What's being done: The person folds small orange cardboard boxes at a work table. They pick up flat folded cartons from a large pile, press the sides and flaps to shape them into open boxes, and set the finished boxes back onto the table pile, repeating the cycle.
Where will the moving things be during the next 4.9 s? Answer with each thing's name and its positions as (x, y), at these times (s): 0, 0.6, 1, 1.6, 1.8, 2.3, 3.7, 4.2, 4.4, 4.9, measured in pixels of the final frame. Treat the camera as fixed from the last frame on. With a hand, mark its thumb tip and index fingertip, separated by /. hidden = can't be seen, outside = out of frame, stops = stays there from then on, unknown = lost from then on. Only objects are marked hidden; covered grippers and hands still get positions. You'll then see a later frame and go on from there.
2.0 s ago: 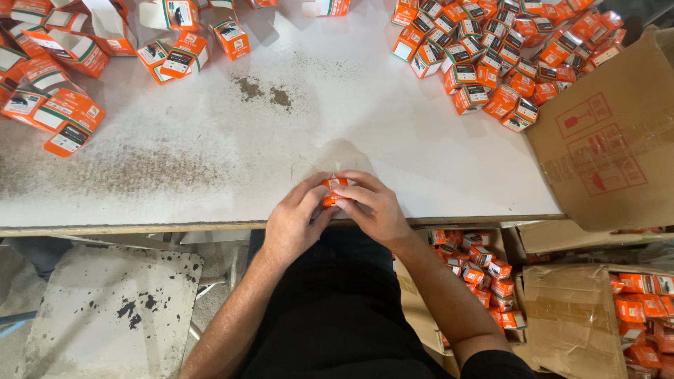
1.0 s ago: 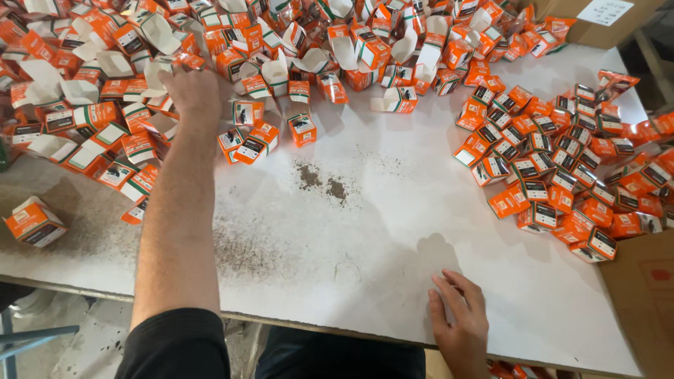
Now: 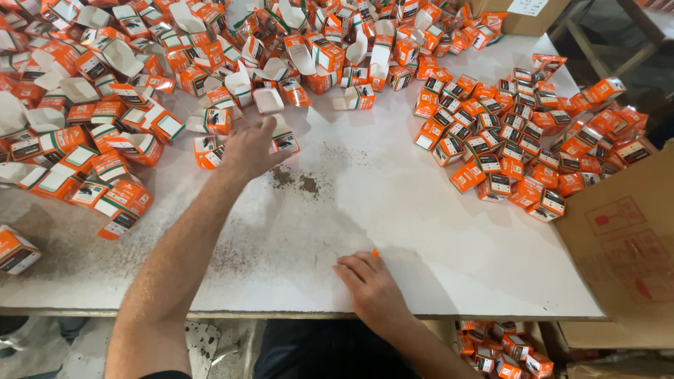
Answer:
small orange cardboard box: (282, 140) (353, 208) (360, 277) (358, 266) (359, 270) (356, 266) (363, 261) (355, 255) (361, 256) (359, 260)
orange and green plastic packet: (375, 254) (401, 257) (398, 270) (386, 269) (402, 265) (356, 269) (360, 269) (351, 254) hidden hidden
left hand: (290, 155)/(271, 125) (355, 222)/(359, 196) (340, 291)/(350, 281) (357, 288)/(354, 255) (359, 290)/(358, 253) (358, 289)/(355, 259) (358, 292)/(353, 267) (352, 284)/(354, 262) stops
right hand: (352, 282)/(338, 267) (398, 258)/(392, 238) (380, 261)/(385, 242) (385, 284)/(388, 257) (392, 280)/(413, 253) (365, 277)/(358, 262) (370, 277)/(364, 266) (366, 286)/(368, 256) (361, 277)/(358, 249) (367, 274)/(362, 258)

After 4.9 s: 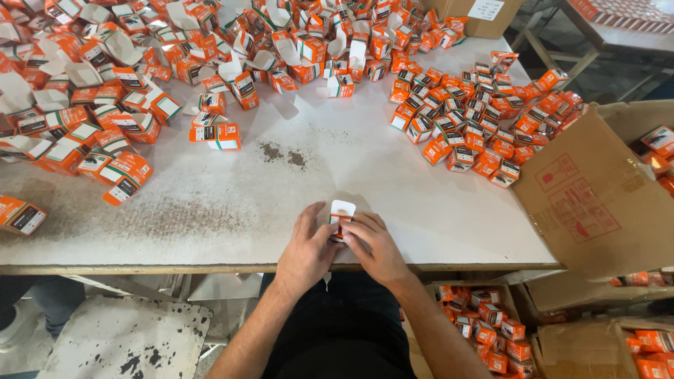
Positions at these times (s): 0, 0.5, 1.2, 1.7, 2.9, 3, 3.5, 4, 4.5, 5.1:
small orange cardboard box: (340, 224) (339, 235) (340, 235) (349, 220) (424, 156) (424, 156) (424, 156) hidden hidden hidden
small orange cardboard box: hidden hidden hidden hidden (289, 125) (294, 138) (286, 235) (230, 253) (269, 213) (361, 259)
orange and green plastic packet: hidden hidden hidden hidden hidden hidden hidden hidden (326, 85) (391, 232)
bunch of orange cartons and packets: hidden hidden (297, 59) (297, 59) (304, 76) (307, 84) (321, 150) (330, 134) (321, 125) (337, 122)
left hand: (338, 247)/(336, 224) (335, 248)/(325, 233) (341, 252)/(336, 233) (339, 252)/(339, 228) (298, 46)/(283, 40) (300, 58)/(289, 51) (326, 121)/(311, 101) (286, 110)/(276, 88) (280, 230)/(273, 190) (357, 276)/(373, 258)
right hand: (348, 237)/(343, 223) (346, 251)/(339, 232) (345, 243)/(343, 235) (354, 236)/(350, 221) (380, 239)/(378, 230) (377, 245)/(374, 237) (300, 227)/(289, 193) (329, 175)/(326, 154) (338, 90)/(342, 74) (384, 237)/(391, 222)

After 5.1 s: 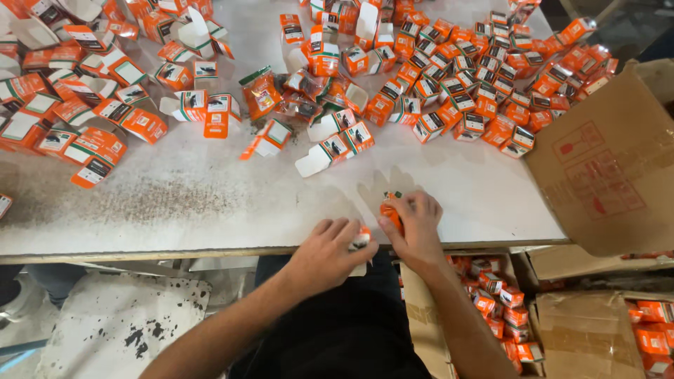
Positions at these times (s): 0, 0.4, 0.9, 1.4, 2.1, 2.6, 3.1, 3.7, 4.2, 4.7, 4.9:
small orange cardboard box: (330, 152) (330, 152) (330, 152) (324, 178) (332, 215) (333, 218) (330, 219) (339, 213) (342, 211) (344, 218) (344, 223)
small orange cardboard box: (359, 244) (304, 272) (192, 269) hidden hidden hidden hidden hidden hidden hidden hidden
orange and green plastic packet: (392, 212) (394, 222) (384, 220) (342, 194) (363, 224) (383, 244) (335, 226) (339, 219) (343, 213) hidden hidden
left hand: (355, 259)/(372, 242) (264, 107)/(225, 47) (297, 272)/(287, 250) (312, 216)/(315, 192) (319, 244)/(321, 221) (333, 238)/(331, 204) (336, 242)/(333, 201) (340, 238)/(333, 210) (340, 236)/(339, 219) (339, 238)/(333, 225) (338, 238)/(322, 224)
right hand: (383, 217)/(392, 201) (385, 216)/(384, 202) (372, 210)/(368, 194) (325, 197)/(321, 163) (350, 211)/(356, 221) (375, 242)/(376, 214) (327, 238)/(330, 218) (342, 222)/(344, 204) (348, 224)/(356, 196) (351, 221)/(360, 190) (348, 236)/(345, 216)

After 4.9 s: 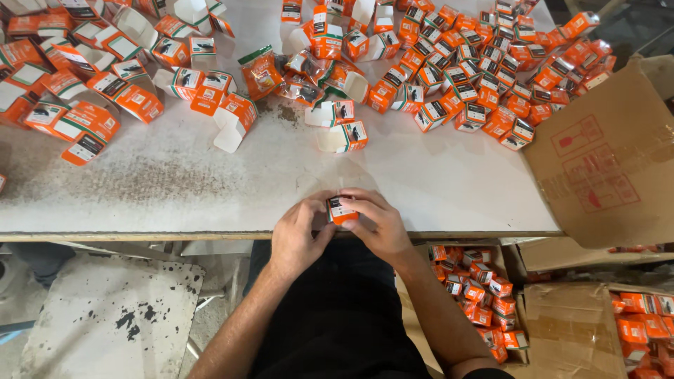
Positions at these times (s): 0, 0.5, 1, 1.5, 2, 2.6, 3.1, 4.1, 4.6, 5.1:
small orange cardboard box: (342, 210) (336, 209) (421, 128) stops
small orange cardboard box: (348, 137) (348, 137) (348, 137) (348, 137) (350, 137) (328, 180) (338, 204) (332, 196) stops
orange and green plastic packet: (299, 91) (299, 91) (299, 91) (347, 162) (356, 212) (362, 226) (369, 205) (359, 206) (329, 206) (332, 202)
left hand: (335, 224)/(320, 209) (338, 227)/(328, 212) (293, 129)/(304, 113) (330, 166)/(338, 162) (340, 167)/(331, 150) (301, 207)/(311, 189) (313, 224)/(326, 200) (335, 217)/(330, 183) (335, 221)/(333, 182) (331, 220)/(318, 188)
right hand: (345, 223)/(343, 203) (344, 221)/(338, 206) (401, 178)/(417, 153) (351, 213)/(384, 174) (341, 226)/(352, 193) (343, 222)/(353, 211) (352, 190)/(355, 183) (362, 220)/(367, 181) (350, 215)/(332, 195) (337, 219)/(337, 198)

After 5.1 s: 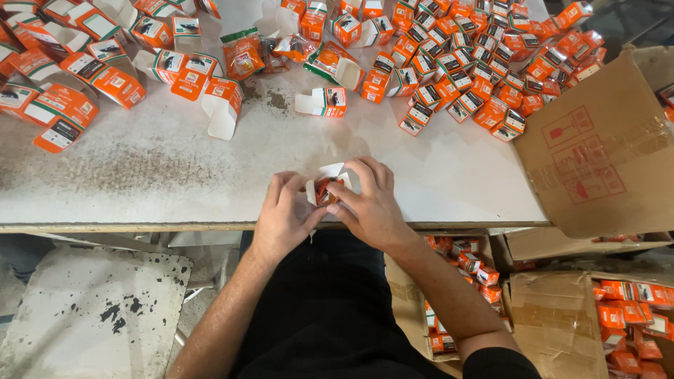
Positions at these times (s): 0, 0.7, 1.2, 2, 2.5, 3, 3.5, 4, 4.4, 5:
small orange cardboard box: (327, 188) (325, 187) (329, 192) (332, 192) (399, 124) stops
small orange cardboard box: (326, 102) (326, 102) (326, 102) (326, 102) (326, 102) (326, 102) (329, 105) (339, 193) (329, 188) (331, 187)
orange and green plastic packet: (243, 55) (243, 55) (243, 55) (243, 55) (245, 45) (363, 179) (345, 192) (367, 196) (362, 191) (356, 185)
left hand: (326, 210)/(312, 178) (325, 211)/(321, 196) (325, 208)/(308, 185) (329, 210)/(321, 202) (265, 75)/(257, 46) (356, 195)/(359, 184) (326, 111)/(325, 102) (317, 213)/(329, 200) (328, 220)/(317, 202) (324, 207)/(332, 170)
right hand: (331, 209)/(332, 188) (331, 201)/(325, 184) (333, 204)/(329, 184) (337, 214)/(328, 199) (352, 185)/(355, 166) (362, 180)/(360, 147) (345, 184)/(346, 189) (351, 181)/(356, 166) (343, 176)/(349, 178) (367, 202)/(365, 178)

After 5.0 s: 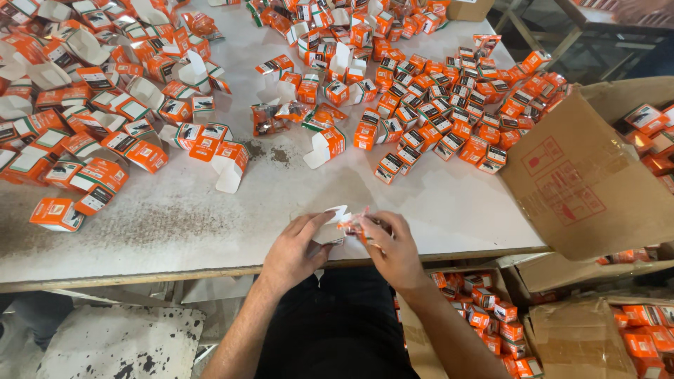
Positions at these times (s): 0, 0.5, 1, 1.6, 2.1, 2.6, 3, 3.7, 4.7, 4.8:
small orange cardboard box: (331, 227) (333, 229) (332, 224) (339, 223) (337, 233) (333, 234) (376, 180) stops
small orange cardboard box: (230, 161) (230, 161) (230, 161) (230, 161) (230, 161) (230, 161) (230, 161) (181, 223) (316, 223) (319, 226)
orange and green plastic packet: (354, 224) (335, 230) (331, 228) (338, 227) hidden hidden hidden hidden hidden hidden
orange and green plastic packet: (269, 118) (269, 118) (269, 118) (269, 118) (269, 118) (269, 118) (269, 118) (298, 217) (332, 248) (334, 250)
left hand: (327, 248)/(331, 212) (327, 251)/(330, 215) (328, 252)/(322, 224) (335, 248)/(332, 229) (333, 252)/(327, 238) (333, 253)/(329, 238) (304, 188)/(303, 168) (289, 233)/(299, 224) (319, 246)/(310, 214) (320, 251)/(310, 215)
right hand: (367, 240)/(361, 217) (343, 231)/(337, 219) (334, 240)/(331, 220) (360, 229)/(356, 211) (346, 241)/(345, 221) (343, 243)/(338, 231) (370, 215)/(382, 185) (294, 242)/(292, 205) (320, 239)/(317, 223) (320, 241)/(323, 231)

